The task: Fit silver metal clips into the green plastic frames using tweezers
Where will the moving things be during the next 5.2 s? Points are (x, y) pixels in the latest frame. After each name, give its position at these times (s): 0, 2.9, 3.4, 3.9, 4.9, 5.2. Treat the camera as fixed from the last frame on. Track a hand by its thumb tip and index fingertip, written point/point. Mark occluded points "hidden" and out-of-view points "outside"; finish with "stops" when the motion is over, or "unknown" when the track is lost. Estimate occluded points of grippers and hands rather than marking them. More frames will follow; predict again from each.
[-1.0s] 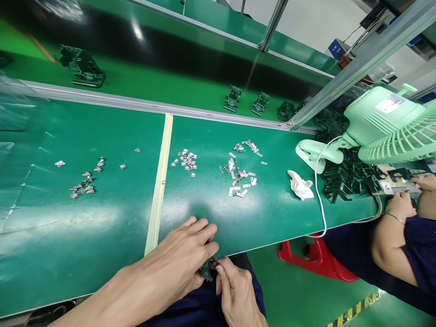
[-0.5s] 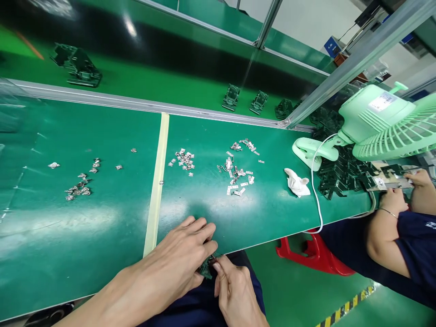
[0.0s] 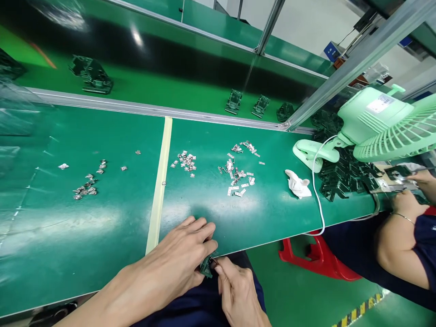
thin dark tweezers: (215, 261) hidden (242, 192) (232, 196) (220, 239) (216, 238)
green plastic frame: (206, 266) (192, 77) stops
long silver metal clip: hidden hidden (235, 190) (229, 200) (214, 240) (208, 257)

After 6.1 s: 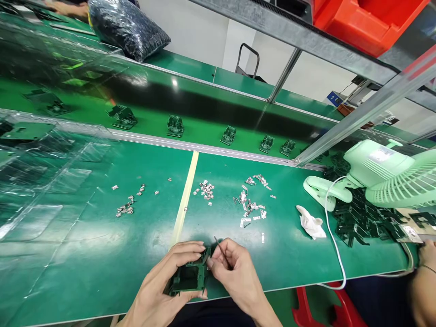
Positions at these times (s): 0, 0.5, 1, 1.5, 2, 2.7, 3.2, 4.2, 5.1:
thin dark tweezers: (222, 252) (212, 269) (206, 264) (212, 200) (213, 263) (218, 251) (219, 251) (208, 266) (220, 255)
green plastic frame: (189, 274) (188, 276) (183, 265) (184, 254) (183, 250) (190, 261) (196, 269) (200, 254) (199, 258)
long silver metal clip: (211, 279) (206, 273) (199, 271) hidden hidden hidden hidden hidden hidden
small silver metal clip: hidden hidden hidden hidden hidden hidden hidden (174, 253) (210, 255)
left hand: (204, 285)/(201, 260) (195, 290)/(189, 258) (196, 270)/(188, 250) (195, 260)/(183, 226) (173, 285)/(193, 286) (205, 268)/(196, 233) (200, 269)/(203, 243) (161, 256)/(170, 257) (202, 254)/(209, 227)
right hand: (207, 259)/(215, 264) (217, 273)/(202, 276) (212, 271)/(198, 269) (213, 200)/(210, 202) (191, 279)/(204, 284) (213, 253)/(210, 260) (217, 255)/(212, 258) (203, 269)/(205, 274) (217, 255)/(215, 264)

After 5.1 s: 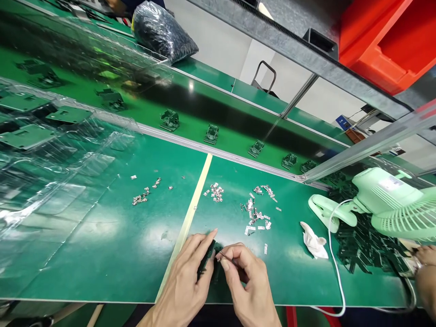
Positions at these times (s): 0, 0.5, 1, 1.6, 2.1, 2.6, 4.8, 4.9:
thin dark tweezers: (228, 259) (227, 255) (232, 256) (241, 261) (223, 310) (220, 309) hidden hidden
green plastic frame: (208, 258) (211, 266) (214, 264) (221, 275) (219, 308) (218, 311) (254, 148) (254, 148)
left hand: (209, 255)/(220, 229) (211, 259)/(227, 232) (210, 259)/(224, 235) (220, 279)/(235, 241) (207, 299)/(227, 294) (206, 302)/(224, 299) (252, 147)/(247, 140) (238, 148)/(235, 141)
right hand: (226, 258)/(222, 266) (227, 254)/(225, 263) (227, 254)/(224, 261) (230, 256)/(233, 268) (225, 313)/(211, 324) (224, 314)/(210, 321) unknown

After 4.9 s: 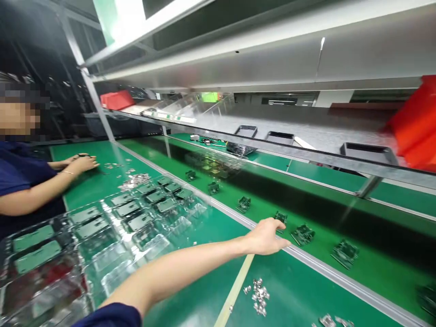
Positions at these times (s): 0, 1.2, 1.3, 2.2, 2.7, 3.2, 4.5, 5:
left hand: (288, 237)/(285, 227) outside outside outside outside outside outside outside

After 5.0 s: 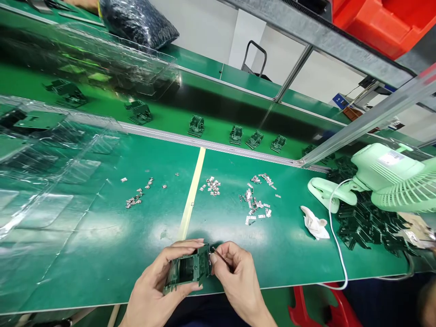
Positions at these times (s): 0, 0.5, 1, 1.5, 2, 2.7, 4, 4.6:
thin dark tweezers: (223, 259) (221, 260) (222, 260) (212, 263) (219, 225) (228, 204) (213, 286) (227, 247)
green plastic frame: (189, 269) (190, 274) (190, 273) (188, 266) (184, 260) (201, 250) (203, 244) (206, 261)
long silver metal clip: hidden (210, 260) (207, 266) (205, 272) hidden hidden hidden hidden
small silver metal clip: hidden hidden hidden hidden hidden (222, 202) (198, 309) hidden
left hand: (198, 278)/(192, 255) (201, 277)/(197, 259) (198, 277)/(191, 260) (189, 271)/(191, 253) (200, 258)/(189, 254) (211, 264)/(199, 224) (194, 297)/(194, 290) (208, 266)/(213, 236)
right hand: (212, 253)/(215, 265) (212, 256)/(216, 268) (212, 258)/(214, 270) (216, 271)/(200, 262) (224, 232)/(215, 237) (225, 204)/(222, 207) (196, 307)/(207, 301) (223, 248)/(219, 252)

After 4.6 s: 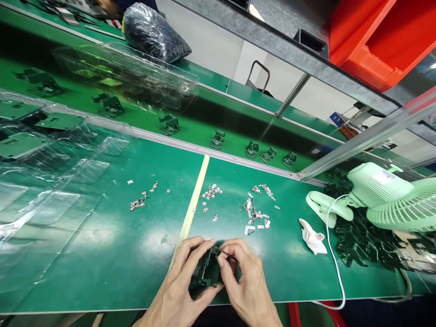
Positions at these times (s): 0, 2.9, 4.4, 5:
thin dark tweezers: (227, 255) (214, 293) (232, 261) (239, 265)
green plastic frame: (206, 269) (213, 259) (214, 269) (217, 272)
left hand: (206, 275)/(213, 243) (201, 278)/(204, 275) (211, 264)/(225, 239) (212, 269)/(232, 239)
right hand: (223, 256)/(219, 260) (221, 281)/(214, 290) (226, 260)/(225, 266) (227, 260)/(229, 270)

